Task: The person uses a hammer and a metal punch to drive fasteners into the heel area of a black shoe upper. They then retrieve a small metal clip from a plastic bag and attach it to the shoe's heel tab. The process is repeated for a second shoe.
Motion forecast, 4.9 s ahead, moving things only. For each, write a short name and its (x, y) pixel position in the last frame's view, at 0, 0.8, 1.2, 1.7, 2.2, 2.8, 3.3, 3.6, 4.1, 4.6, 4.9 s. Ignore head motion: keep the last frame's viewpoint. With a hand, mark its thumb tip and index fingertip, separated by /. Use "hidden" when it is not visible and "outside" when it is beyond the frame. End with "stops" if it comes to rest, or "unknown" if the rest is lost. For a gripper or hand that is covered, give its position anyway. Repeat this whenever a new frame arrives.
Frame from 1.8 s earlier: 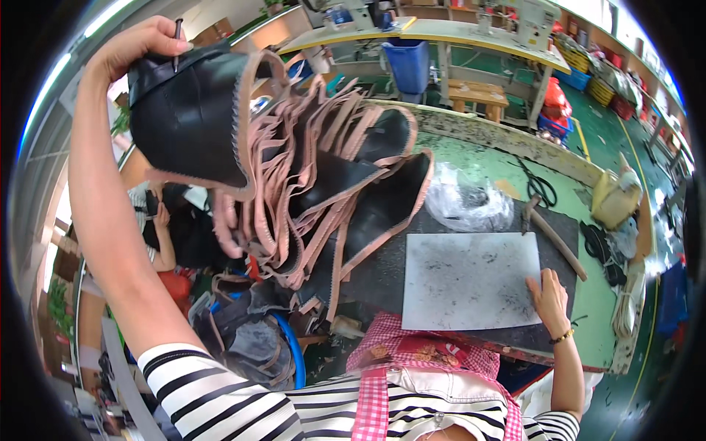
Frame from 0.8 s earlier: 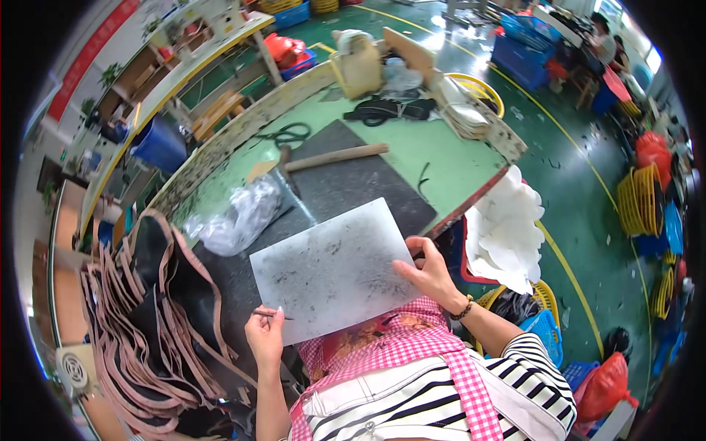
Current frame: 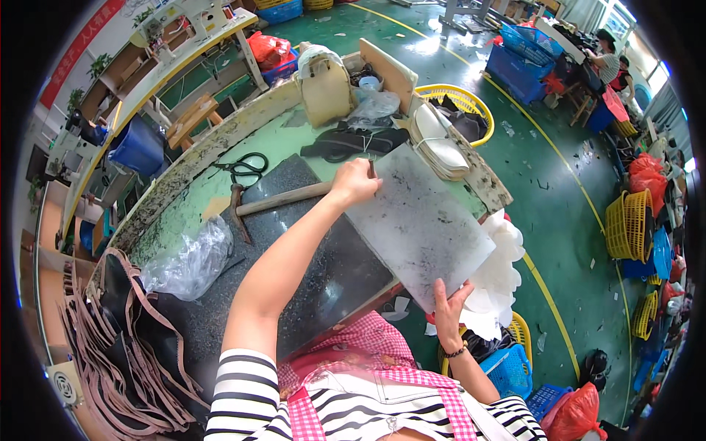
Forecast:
white plastic cutting board: (419, 226) (397, 199) stops
wooden-handled hammer: (282, 198) (282, 198) (282, 198) (282, 198) (362, 172) (398, 185) stops
clear plastic bag of metal clips: (190, 262) (190, 262) (190, 262) (190, 262) (190, 262) (201, 260) (212, 262) (227, 242) (249, 217) (266, 181) (269, 184)
left hand: (380, 182)/(371, 180) (368, 77)/(366, 74) (372, 92)/(368, 83) (264, 293)/(254, 279) (209, 297)/(181, 284) (222, 283)/(219, 275) (213, 275)/(180, 261) (241, 258)/(200, 235) (255, 238)/(213, 203) (259, 190)/(232, 157) (279, 199)/(260, 165)
right hand: (438, 282)/(458, 273) (409, 232)/(420, 237) (409, 231)/(420, 237) (356, 214)/(356, 195) (345, 169)/(341, 158) (228, 242)/(221, 233) (220, 245)/(217, 226) (240, 241)/(215, 218) (259, 211)/(246, 196) (290, 185)/(285, 175) (303, 196)/(294, 174)

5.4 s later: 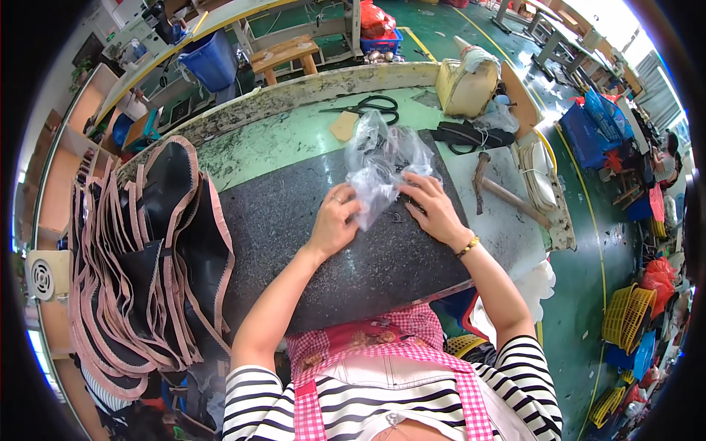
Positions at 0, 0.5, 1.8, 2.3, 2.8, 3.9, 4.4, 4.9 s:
empty clear plastic bag: (371, 193) (370, 179) (334, 140) (327, 195) (176, 376) hidden hidden hidden
bunch of black shoe uppers: hidden hidden hidden hidden hidden (115, 331) (81, 225) (232, 215)
small metal clip: hidden hidden hidden hidden hidden hidden (376, 193) (373, 223)
left hand: (360, 217)/(363, 204) (375, 158)/(367, 152) (279, 123)/(293, 120) (322, 217)/(309, 186) (183, 379)/(179, 374) (125, 381)/(114, 370) (63, 299)/(60, 290) (225, 253)/(224, 237)
right hand: (411, 208)/(403, 185) (424, 156)/(421, 147) (399, 176)/(406, 148) (335, 194)/(332, 187) (321, 269)/(308, 261) (374, 219)/(369, 211) (376, 199)/(375, 190) (318, 206)/(319, 192)

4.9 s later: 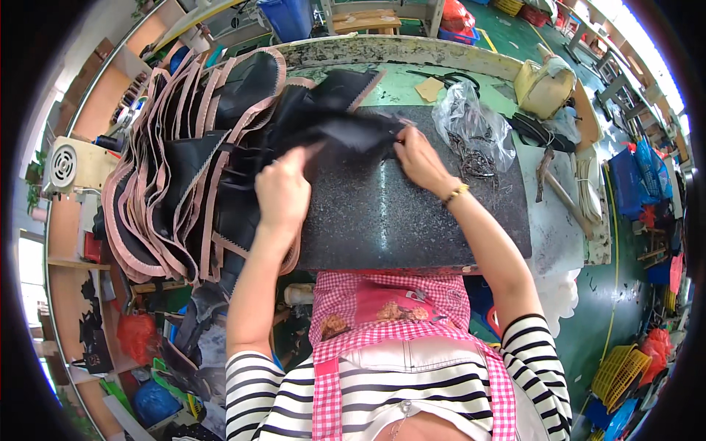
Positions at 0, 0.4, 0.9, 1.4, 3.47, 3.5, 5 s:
bunch of black shoe uppers: (314, 127) (249, 121) (343, 168) (342, 185) stops
black shoe upper with heel tab: hidden hidden (354, 164) (351, 187) stops
small metal clip: (443, 180) (438, 203) (428, 240) (397, 275) (410, 285) (410, 286) (405, 253)
left hand: (291, 166)/(294, 150) (222, 75)/(225, 67) (378, 217)/(375, 207) (388, 271)/(389, 269) (399, 292)/(400, 281) (399, 294)/(401, 283) (399, 261)/(398, 258)
right hand: (393, 151)/(397, 138) (315, 144)/(316, 132) (428, 250)/(426, 235) (407, 279)/(402, 273) (420, 296)/(418, 285) (422, 296)/(420, 286) (415, 276)/(416, 258)

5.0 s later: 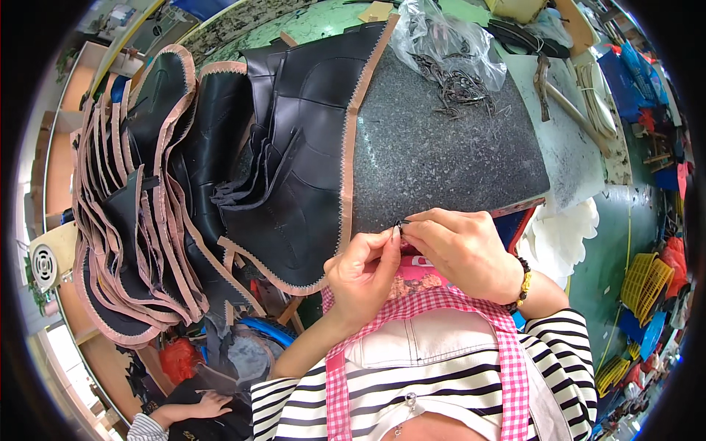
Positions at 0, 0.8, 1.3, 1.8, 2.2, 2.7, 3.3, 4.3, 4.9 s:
bunch of black shoe uppers: (300, 160) (300, 160) (299, 154) (305, 151) (273, 193) stops
black shoe upper with heel tab: (311, 160) (311, 160) (310, 156) (312, 155) (303, 178) (336, 207) (334, 214) (359, 231) (366, 241)
small metal clip: (399, 226) (416, 237) (405, 171) (366, 199) (354, 210) (359, 237) (360, 257) (386, 265) (392, 275)
left hand: (394, 237)/(393, 234) (402, 230)/(408, 234) (313, 180)/(278, 147) (278, 171)/(268, 153) (266, 173)/(252, 177) (326, 236)/(323, 237) (344, 274)/(331, 275) (384, 287)/(368, 283) (389, 296)/(376, 284)
right hand: (418, 253)/(414, 232) (423, 253)/(421, 237) (408, 172)/(407, 167) (376, 194)/(363, 179) (359, 213)/(353, 195) (364, 239)/(358, 224) (367, 256)/(359, 239) (387, 270)/(390, 257) (398, 281)/(395, 269)

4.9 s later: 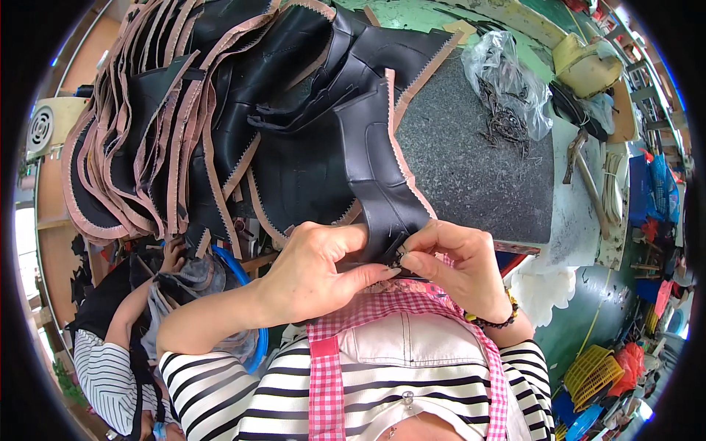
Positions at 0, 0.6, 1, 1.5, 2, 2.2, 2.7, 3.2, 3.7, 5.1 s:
black shoe upper with heel tab: (386, 215) (392, 223) (393, 227) (389, 238) (399, 246) (400, 244) (412, 265) (401, 268) (374, 255) (405, 293)
small metal clip: (399, 256) (401, 264) (402, 269) (398, 280) (400, 285) (402, 296) (410, 301) hidden hidden (405, 305)
left hand: (389, 276)/(380, 260) (399, 281)/(379, 269) (390, 287)/(348, 283) (392, 298)/(371, 289) (389, 298)/(371, 288) (389, 306)/(373, 295) (388, 310)/(375, 303) (391, 323)/(379, 312) (371, 300)/(388, 279) (380, 308)/(399, 277)
right hand: (404, 264)/(404, 252) (408, 269)/(409, 261) (407, 277)/(408, 266) (406, 288)/(405, 280) (410, 287)/(414, 276) (412, 293)/(415, 279) (421, 296)/(424, 298) (426, 301)/(424, 264) (437, 296)/(443, 288) (433, 297)/(426, 272)

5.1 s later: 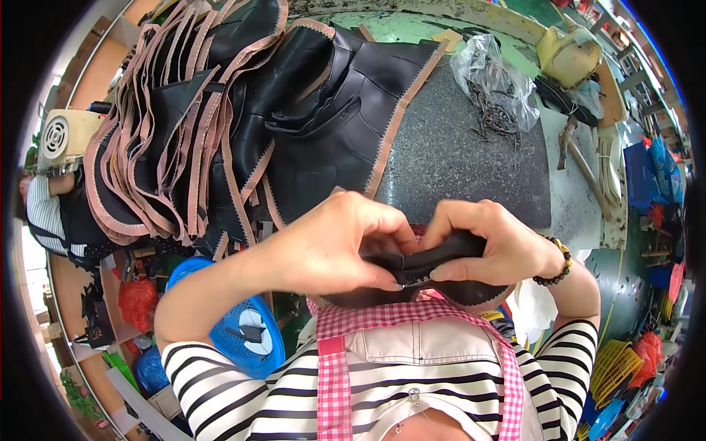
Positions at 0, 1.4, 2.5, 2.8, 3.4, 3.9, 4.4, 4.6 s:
black shoe upper with heel tab: (414, 270) (426, 268) (425, 272) (425, 265) (424, 295) (423, 296) (426, 306) (421, 305)
small metal clip: (415, 281) hidden hidden (419, 297) hidden hidden hidden hidden
left hand: (392, 285)/(408, 256) (414, 268)/(419, 268) (412, 292)/(411, 283) (407, 310)/(403, 286) (396, 317)/(406, 296) (394, 321)/(408, 298) (396, 330)/(416, 304) (400, 324)/(411, 302)
right hand: (441, 273)/(431, 248) (449, 303)/(435, 285) (432, 297)/(436, 279) (439, 299)/(436, 268) (445, 311)/(458, 314) (444, 316)/(459, 321) (444, 318)/(453, 321) (442, 314)/(447, 307)

